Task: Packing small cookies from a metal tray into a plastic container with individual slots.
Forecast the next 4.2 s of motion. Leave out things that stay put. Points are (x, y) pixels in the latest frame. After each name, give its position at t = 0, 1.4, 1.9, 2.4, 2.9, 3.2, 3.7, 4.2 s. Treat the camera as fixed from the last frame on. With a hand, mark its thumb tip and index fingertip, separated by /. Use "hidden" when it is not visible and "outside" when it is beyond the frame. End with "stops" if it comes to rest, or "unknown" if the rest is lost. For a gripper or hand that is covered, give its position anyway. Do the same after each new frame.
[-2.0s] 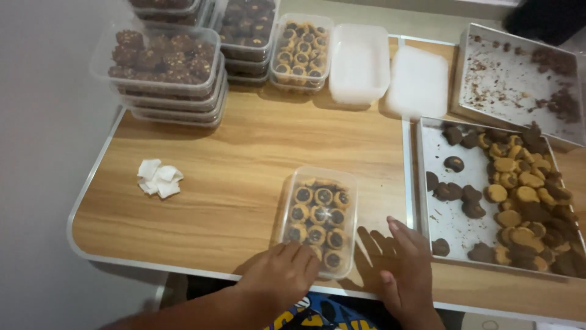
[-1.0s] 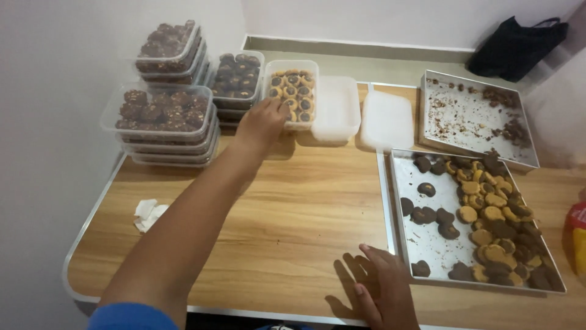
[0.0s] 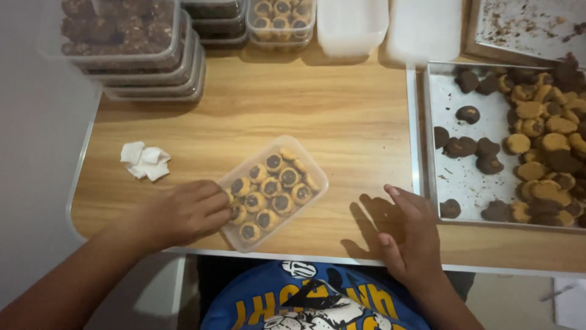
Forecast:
clear container of golden chocolate-topped cookies: (270, 193) (253, 188) (262, 188) (264, 177) outside outside outside outside
clear plastic container: (353, 18) (353, 18) (353, 18) (353, 18) (353, 18) (353, 18) (353, 18) (353, 0)
left hand: (225, 214)/(229, 215) (313, 208)/(333, 182) (288, 226)/(297, 184) (228, 210)/(232, 204) (279, 51)/(286, 25) (278, 23)/(290, 5) (291, 24)/outside (322, 43)/(331, 43)
right hand: (383, 234)/(390, 191) (379, 230)/(385, 189) (380, 229)/(386, 192) (374, 231)/(380, 190) stops

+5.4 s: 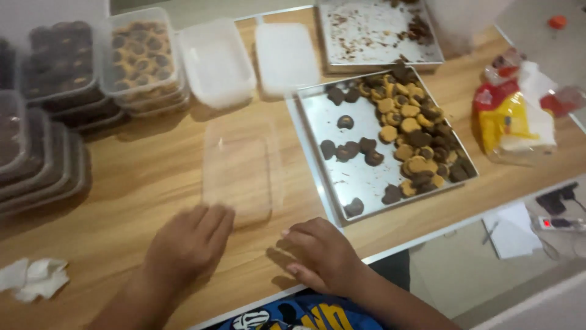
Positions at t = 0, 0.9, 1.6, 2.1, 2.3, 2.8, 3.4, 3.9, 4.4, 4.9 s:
clear plastic container: (242, 168) (281, 230) stops
dark chocolate cookie: (374, 159) (377, 159) (265, 247) (264, 254) (252, 268) (258, 276) stops
dark chocolate cookie: (328, 148) (328, 148) (328, 148) (328, 148) (328, 148) (331, 146) (271, 233) (245, 258) stops
dark chocolate cookie: (342, 153) (342, 153) (342, 153) (342, 153) (342, 153) (342, 153) (342, 153) (342, 153) (343, 151) (276, 223)
left hand: (226, 227)/(232, 212) (245, 197)/(252, 173) (238, 185)/(251, 184) (241, 183)/(254, 182) (239, 182)/(254, 181) (236, 186)/(253, 184) stops
right hand: (289, 266)/(283, 237) (371, 167)/(380, 153) (279, 265)/(260, 253) (269, 268)/(253, 243) (254, 279)/(243, 268) (334, 158)/(327, 134) (282, 246)/(264, 234) (255, 273)/(250, 267) (348, 162)/(334, 140) (274, 241)/(266, 226)

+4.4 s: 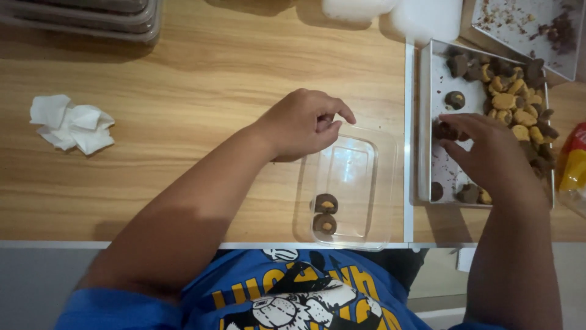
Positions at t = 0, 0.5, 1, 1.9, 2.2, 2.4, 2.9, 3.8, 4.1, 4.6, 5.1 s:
dark chocolate cookie: (444, 131) (356, 179) (335, 178) (326, 190) stops
dark chocolate cookie: (455, 100) (455, 100) (455, 100) (454, 103) (373, 149) (332, 166) (329, 172) stops
dark chocolate cookie: (437, 191) (437, 191) (437, 191) (437, 191) (437, 191) (437, 191) (437, 191) (437, 188) (437, 186) (442, 172) (446, 166)
right hand: (442, 146)/(440, 115) (349, 197)/(345, 178) (344, 187)/(334, 173) (453, 105)/(455, 91) (373, 168)/(369, 151) (332, 182)/(334, 172) (347, 235)/(346, 196) (435, 192)/(433, 184) (434, 193)/(432, 187) (438, 171)/(455, 166) (441, 179)/(448, 165)

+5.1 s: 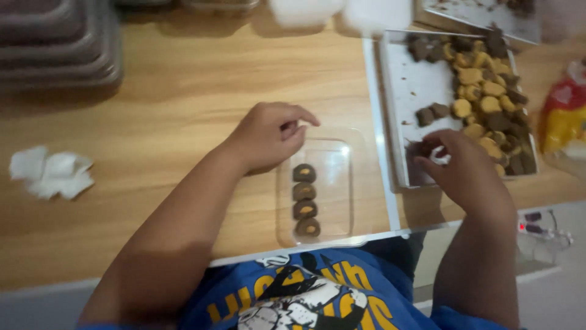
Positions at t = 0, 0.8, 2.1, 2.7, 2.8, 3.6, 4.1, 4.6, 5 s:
dark chocolate cookie: (420, 149) (365, 151) (300, 160) stops
left hand: (298, 131)/(317, 128) (295, 132)/(308, 124) (292, 132)/(309, 128) (294, 134)/(308, 131) (292, 137)/(307, 131) (294, 138)/(308, 135) stops
right hand: (419, 162)/(424, 148) (366, 158)/(357, 140) (415, 163)/(408, 159) (506, 51)/(503, 54) (532, 32)/(522, 38) (559, 61)/(558, 57) (522, 78)/(532, 86) (544, 27)/(552, 20) (507, 54)/(505, 57)

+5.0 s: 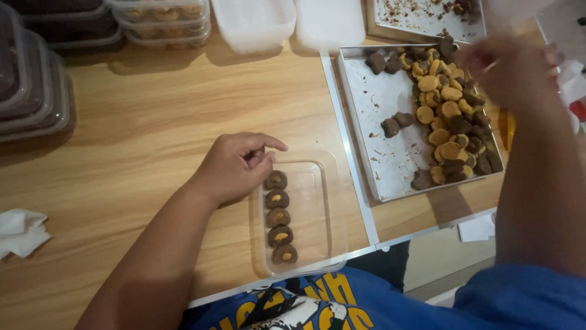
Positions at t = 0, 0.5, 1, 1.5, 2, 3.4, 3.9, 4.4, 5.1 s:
dark chocolate cookie: (390, 127) (391, 131) (316, 226) (310, 226) (309, 251) stops
dark chocolate cookie: (422, 180) (422, 180) (422, 180) (422, 180) hidden (420, 179) (408, 169) (302, 209) (305, 214)
right hand: (465, 59)/(463, 62) (390, 134)/(390, 124) (323, 235)/(310, 232) (315, 237)/(314, 222) (392, 150)/(386, 146) (421, 173)/(438, 170) (393, 178)/(400, 172) (310, 226)/(300, 217) (392, 57)/(392, 54)

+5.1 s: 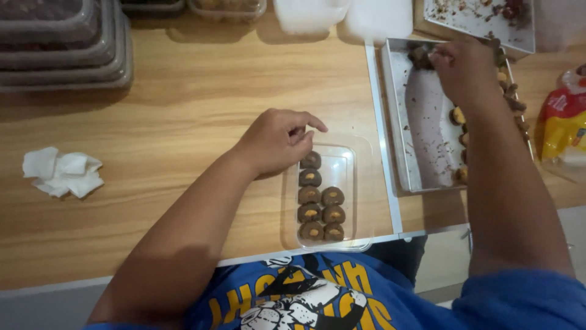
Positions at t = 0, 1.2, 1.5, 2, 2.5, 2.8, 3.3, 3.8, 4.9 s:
dark chocolate cookie: (421, 57) (333, 173) stops
dark chocolate cookie: (430, 63) (430, 63) (430, 63) (434, 63) (350, 151) (331, 157) stops
dark chocolate cookie: (492, 128) (492, 128) (492, 128) (492, 128) (492, 128) (492, 128) (506, 125) (508, 125) (354, 226)
right hand: (434, 54)/(434, 52) (358, 183)/(339, 182) (363, 173)/(346, 170) (439, 68)/(436, 52) (360, 158)/(347, 148) (343, 164)/(330, 158) (484, 122)/(504, 109) (498, 123)/(497, 111) (352, 237)/(353, 224)

